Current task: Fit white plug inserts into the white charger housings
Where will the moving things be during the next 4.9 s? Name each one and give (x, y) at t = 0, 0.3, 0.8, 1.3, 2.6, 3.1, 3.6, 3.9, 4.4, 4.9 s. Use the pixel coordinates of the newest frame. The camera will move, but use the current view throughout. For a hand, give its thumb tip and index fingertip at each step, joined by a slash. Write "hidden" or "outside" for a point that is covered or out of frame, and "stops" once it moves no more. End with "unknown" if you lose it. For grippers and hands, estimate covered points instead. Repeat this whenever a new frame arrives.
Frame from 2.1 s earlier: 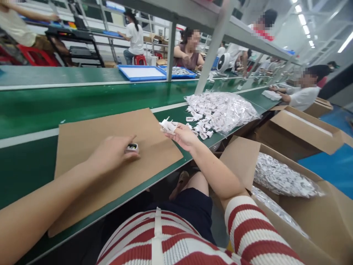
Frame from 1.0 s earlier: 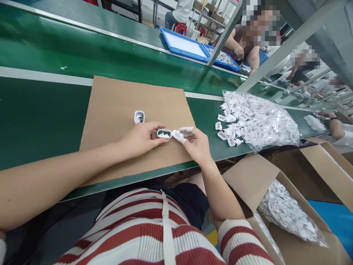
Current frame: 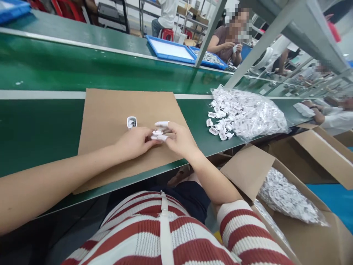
white charger housing: (156, 137) (134, 90) (89, 75) (13, 80) (13, 80) (13, 80) (13, 80) hidden hidden hidden
white plug insert: (157, 133) (129, 84) (83, 68) (19, 72) (19, 72) (19, 72) hidden hidden hidden hidden
white charger housing: (132, 122) (132, 122) (132, 122) (134, 136) (148, 141) (155, 136) (151, 138) (153, 139) (146, 101) (133, 75)
white plug insert: hidden (208, 125) (196, 123) (166, 125) (165, 135) (164, 132) (154, 136) (156, 136) (145, 92) (132, 65)
left hand: (161, 142)/(154, 145) (139, 96)/(133, 91) (110, 76)/(84, 67) (137, 142)/(148, 128) (157, 151)/(157, 138) (161, 143)/(159, 135) (161, 144)/(161, 136) (159, 143)/(152, 145) (152, 108)/(143, 104) (137, 75)/(112, 57)
right hand: (165, 137)/(157, 128) (206, 125)/(205, 124) (194, 125)/(198, 116) (171, 125)/(167, 120) (166, 135)/(169, 129) (167, 133)/(169, 126) (167, 141)/(156, 136) (165, 142)/(155, 136) (207, 129)/(207, 124) (208, 131)/(206, 129)

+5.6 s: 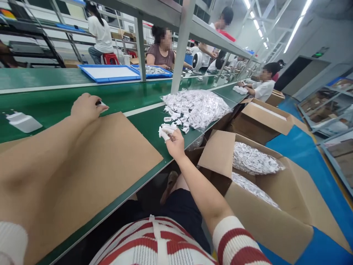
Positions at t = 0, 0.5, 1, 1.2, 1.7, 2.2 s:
white charger housing: (101, 105) (102, 164) (93, 168) (90, 170) (95, 169) (99, 168)
white plug insert: (164, 132) (139, 153) (112, 160) (106, 163) (110, 164) (111, 161)
left hand: (115, 106)/(105, 105) (120, 167)/(118, 155) (117, 168)/(118, 158) (116, 168)/(118, 157) (114, 169)/(118, 162) (115, 168)/(110, 171)
right hand: (161, 133)/(162, 129) (137, 153)/(137, 150) (119, 158)/(116, 152) (117, 160)/(106, 158) (124, 163)/(110, 165) (123, 163)/(109, 160)

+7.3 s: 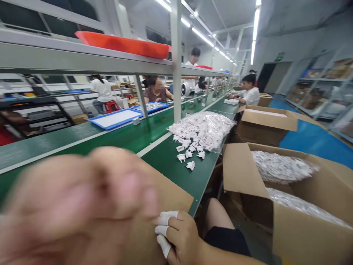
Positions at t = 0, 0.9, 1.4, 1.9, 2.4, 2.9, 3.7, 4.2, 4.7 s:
white charger housing: hidden (82, 189) (82, 189) (89, 178) (152, 199) (143, 201) (137, 205) (141, 201) (149, 194)
white plug insert: hidden hidden hidden (194, 166) (179, 162) (166, 185) (146, 193) (148, 191) (149, 188)

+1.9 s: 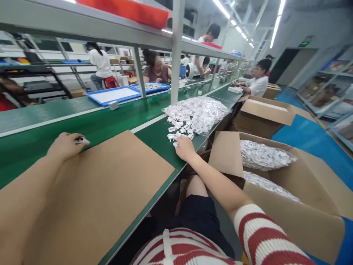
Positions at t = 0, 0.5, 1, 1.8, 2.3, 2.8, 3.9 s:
white charger housing: (82, 141) (132, 159) (126, 161) (121, 163) (124, 161) (133, 158) hidden
white plug insert: (176, 142) (165, 139) (149, 154) (132, 159) (134, 159) (136, 158) hidden
left hand: (92, 140)/(88, 140) (142, 160)/(137, 157) (141, 164)/(141, 157) (142, 164)/(141, 158) (142, 163)/(140, 158) (139, 163)/(135, 166) unknown
right hand: (178, 145)/(175, 141) (168, 142)/(161, 136) (158, 155)/(150, 155) (144, 157)/(134, 156) (147, 158)/(136, 158) (145, 159)/(135, 156) (173, 149)/(172, 141)

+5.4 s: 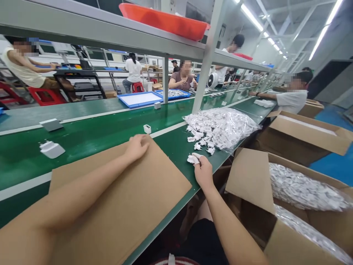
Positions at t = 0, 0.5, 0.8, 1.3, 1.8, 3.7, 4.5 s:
white charger housing: (147, 129) (145, 128) (158, 153) (159, 168) (156, 168) hidden (78, 145)
white plug insert: (192, 158) (190, 155) (194, 153) (169, 160) (165, 162) hidden (72, 141)
left hand: (148, 143)/(147, 136) (149, 127)/(146, 126) (163, 154)/(160, 151) (166, 170)/(165, 162) (165, 171)/(165, 161) (121, 125)/(101, 118) (153, 148)/(152, 144)
right hand: (196, 158)/(192, 154) (191, 156)/(191, 151) (195, 156)/(194, 151) (166, 162)/(166, 156) (164, 165)/(161, 159) (193, 156)/(192, 150) (195, 160)/(193, 154)

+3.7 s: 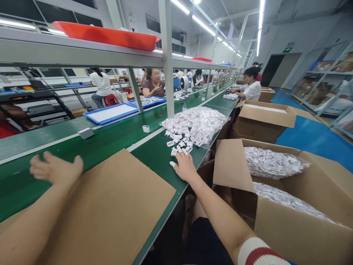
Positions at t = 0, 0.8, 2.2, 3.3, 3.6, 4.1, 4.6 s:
white charger housing: (146, 129) (146, 129) (119, 143) (143, 183) (144, 185) (140, 189) (138, 190)
white plug insert: hidden (176, 159) (173, 156) (157, 181) (159, 181) (139, 187) (140, 186)
left hand: (86, 150)/(58, 148) (130, 165)/(130, 161) (123, 143)/(118, 137) (149, 190)/(147, 181) (148, 191)/(147, 183) stops
right hand: (173, 162)/(173, 157) (176, 167)/(173, 161) (174, 163)/(171, 159) (157, 181)/(157, 171) (158, 184)/(156, 175) (152, 186)/(138, 181) (151, 186)/(139, 185)

